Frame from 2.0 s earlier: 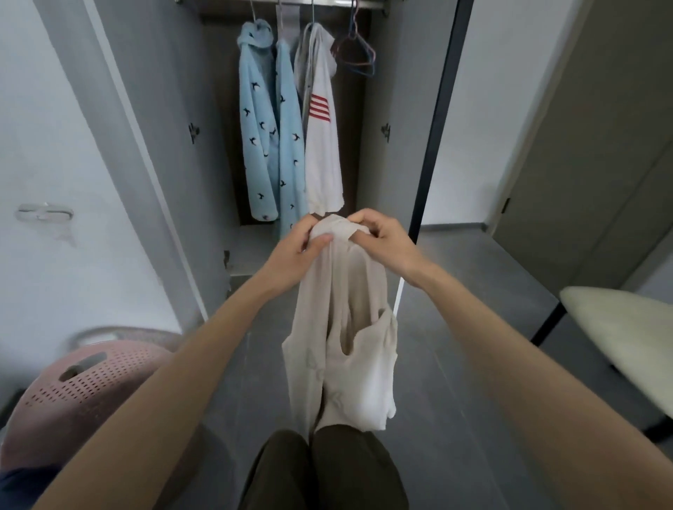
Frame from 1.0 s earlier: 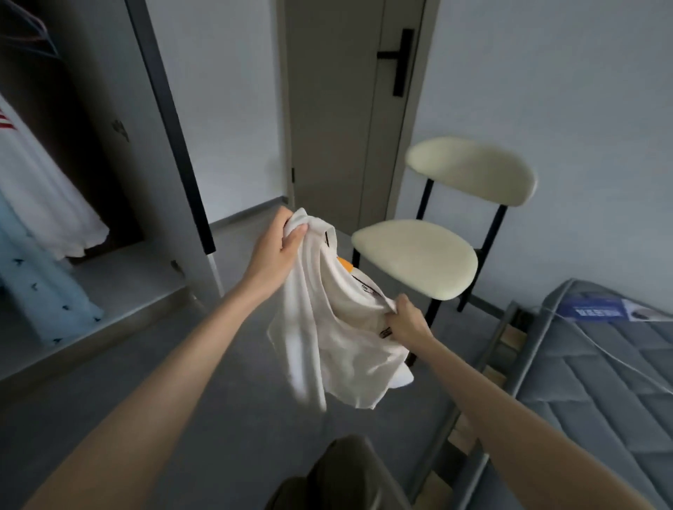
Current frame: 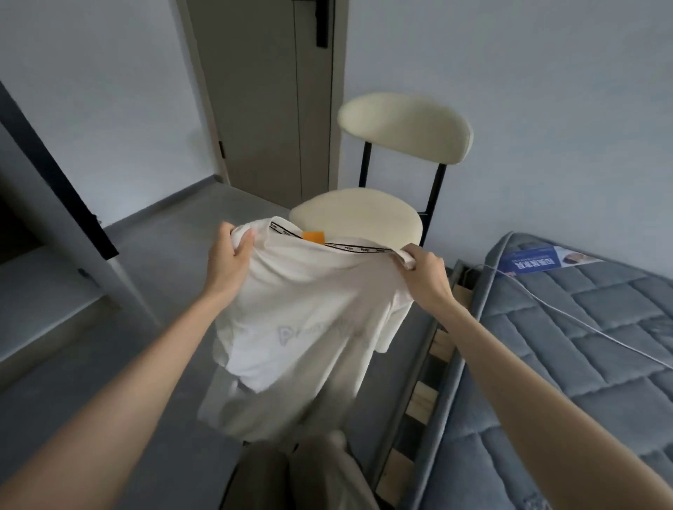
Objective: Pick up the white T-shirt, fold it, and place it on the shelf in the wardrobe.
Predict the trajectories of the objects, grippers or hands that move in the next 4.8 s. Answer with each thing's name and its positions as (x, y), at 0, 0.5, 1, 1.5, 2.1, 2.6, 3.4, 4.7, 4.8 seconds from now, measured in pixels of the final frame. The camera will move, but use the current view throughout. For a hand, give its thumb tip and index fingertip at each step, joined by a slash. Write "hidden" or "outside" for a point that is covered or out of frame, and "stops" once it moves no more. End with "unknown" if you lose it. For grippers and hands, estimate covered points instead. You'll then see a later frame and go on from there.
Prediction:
white T-shirt: (310, 321) (464, 291) outside outside (599, 450) (566, 423) (561, 489) outside outside
left hand: (249, 228)/(240, 239) (375, 148)/(359, 166) unknown
right hand: (396, 255)/(395, 264) (654, 204)/(637, 183) unknown

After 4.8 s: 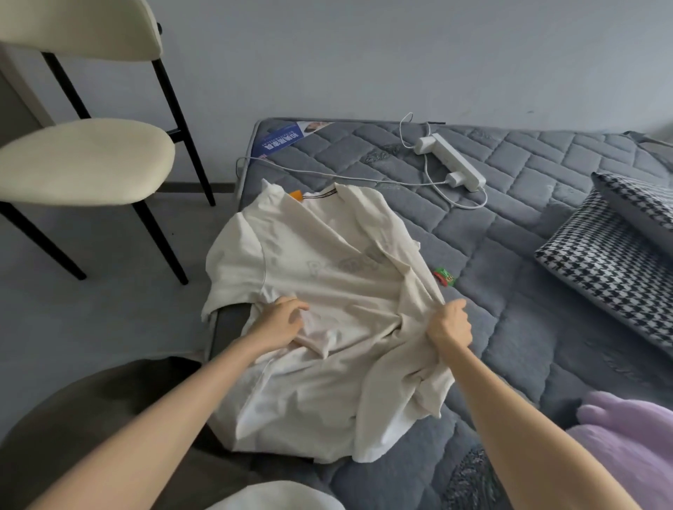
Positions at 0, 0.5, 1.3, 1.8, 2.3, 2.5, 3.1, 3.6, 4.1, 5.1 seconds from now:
white T-shirt: (331, 321) (328, 322) (317, 326) (332, 334) (333, 333) (335, 330) (337, 304) (341, 304) (330, 297) (336, 276)
left hand: (300, 319)/(307, 308) (267, 340)/(270, 314) (328, 375)/(333, 345) (298, 409)/(310, 348) (318, 326)/(320, 299) (325, 296)/(327, 272) (333, 275)/(328, 226) (331, 261)/(320, 222) (278, 211)/(285, 195) (234, 195)/(240, 186)
right hand: (448, 319)/(457, 311) (376, 340)/(391, 305) (409, 365)/(430, 358) (494, 364)/(487, 362) (415, 305)/(410, 291) (418, 269)/(410, 258) (417, 228)/(420, 236) (461, 226)/(479, 218) (370, 211)/(357, 195) (340, 216)/(341, 197)

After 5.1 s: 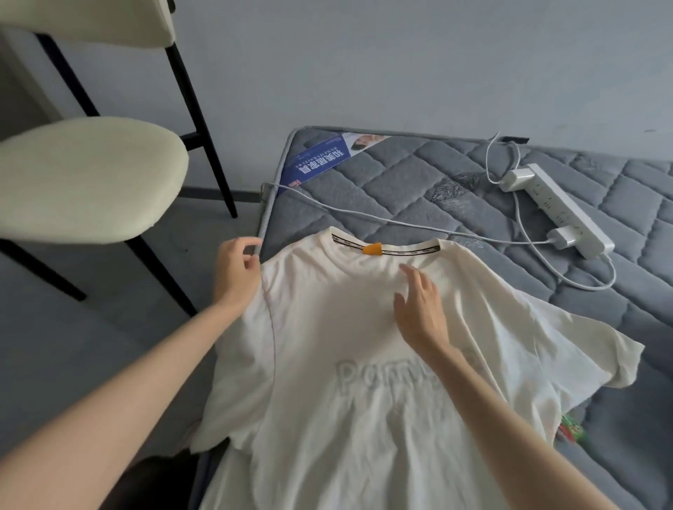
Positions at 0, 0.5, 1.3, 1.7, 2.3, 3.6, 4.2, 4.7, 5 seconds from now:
white T-shirt: (389, 400) (407, 428) (387, 430) (380, 430) (370, 464) (375, 422) (374, 419) (389, 433) (388, 432)
left hand: (250, 256)/(259, 240) (217, 383)/(227, 405) (208, 373)/(230, 387) (192, 352)/(198, 363) (171, 304)/(178, 297) (253, 342)/(237, 361) (258, 370)/(235, 388) (316, 408)/(303, 366) (306, 421)/(302, 416)
right hand: (399, 296)/(402, 265) (255, 380)/(254, 335) (239, 388)/(242, 342) (236, 389)/(242, 344) (320, 331)/(310, 313) (271, 253)/(271, 257) (266, 254)/(269, 259) (312, 277)/(312, 279) (317, 261)/(313, 264)

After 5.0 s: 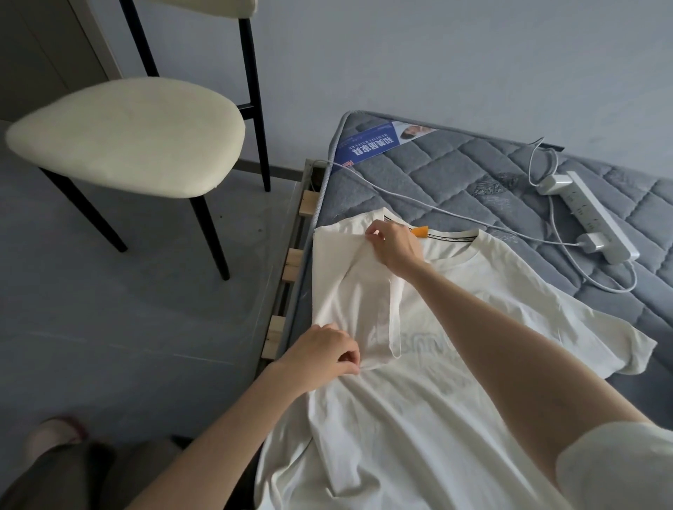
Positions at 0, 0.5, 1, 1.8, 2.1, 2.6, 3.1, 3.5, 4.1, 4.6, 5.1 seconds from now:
white T-shirt: (431, 384) (433, 384) (437, 390) (432, 393) (432, 396) (428, 396) (439, 409) (430, 404) (441, 407) (443, 401) (437, 395)
left hand: (364, 366)/(359, 363) (390, 366)/(377, 340) (395, 374)/(386, 363) (376, 347)/(370, 295) (377, 358)/(358, 295) (355, 331)/(341, 293) (445, 337)/(450, 301) (472, 387)/(471, 339) (477, 369)/(468, 335) (507, 376)/(501, 341) (516, 392)/(505, 344)
right hand: (374, 235)/(368, 238) (391, 244)/(391, 284) (386, 275)/(396, 266) (401, 262)/(413, 257) (422, 259)/(422, 249) (375, 313)/(369, 284) (563, 335)/(555, 322) (600, 377)/(602, 374) (669, 437)/(661, 423) (672, 410)/outside (636, 358)/(627, 357)

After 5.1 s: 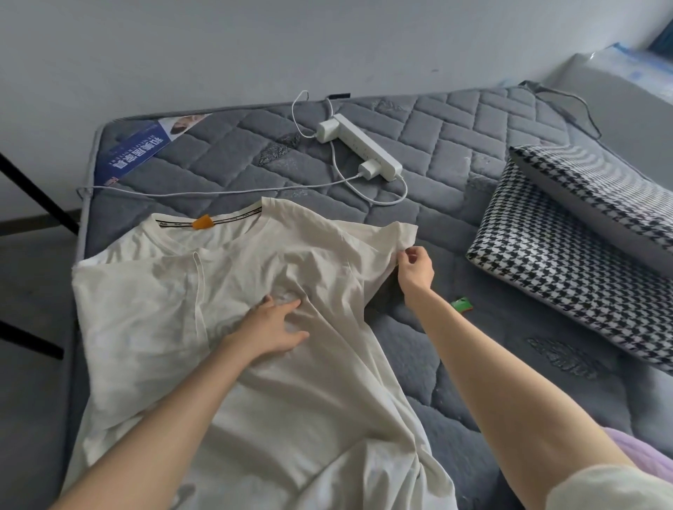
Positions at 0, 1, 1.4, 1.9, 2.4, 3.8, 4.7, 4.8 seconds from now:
white T-shirt: (258, 368) (260, 373) (261, 375) (262, 379) (263, 376) (239, 406) (235, 447) (231, 449)
left hand: (312, 330)/(301, 291) (311, 336)/(302, 295) (297, 341)/(295, 313) (282, 341)/(283, 335) (267, 321)/(276, 300) (128, 389)/(151, 369) (137, 466)/(131, 465) (128, 474)/(109, 474)
right hand: (404, 251)/(403, 253) (432, 282)/(430, 295) (445, 300)/(446, 313) (452, 308)/(455, 302) (410, 274)/(420, 283) (317, 329)/(298, 319) (250, 441)/(246, 440) (267, 415)/(261, 410)

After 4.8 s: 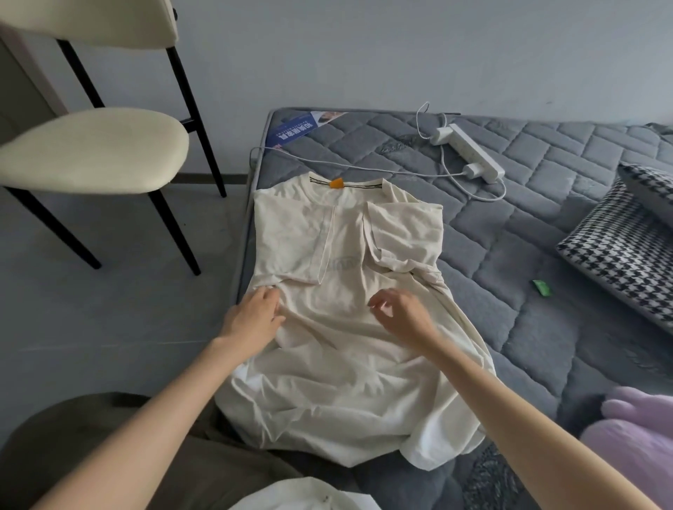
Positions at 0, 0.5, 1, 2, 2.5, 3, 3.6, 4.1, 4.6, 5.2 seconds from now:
white T-shirt: (347, 321) (348, 318) (348, 317) (346, 276) (353, 230) (355, 253) (355, 327) (353, 336) (352, 344) (355, 343)
left hand: (285, 311)/(275, 306) (227, 326)/(224, 320) (254, 283)/(240, 265) (293, 221)/(285, 194) (266, 126)/(277, 127) (263, 144)/(281, 132) (259, 276)/(285, 250) (245, 344)/(287, 317) (273, 332)/(283, 311) (288, 382)/(335, 347)
right hand: (374, 308)/(370, 305) (464, 312)/(462, 310) (435, 274)/(436, 256) (398, 228)/(404, 207) (432, 125)/(427, 130) (451, 163)/(443, 159) (447, 270)/(448, 264) (450, 358)/(448, 343) (444, 332)/(443, 313) (395, 385)/(397, 348)

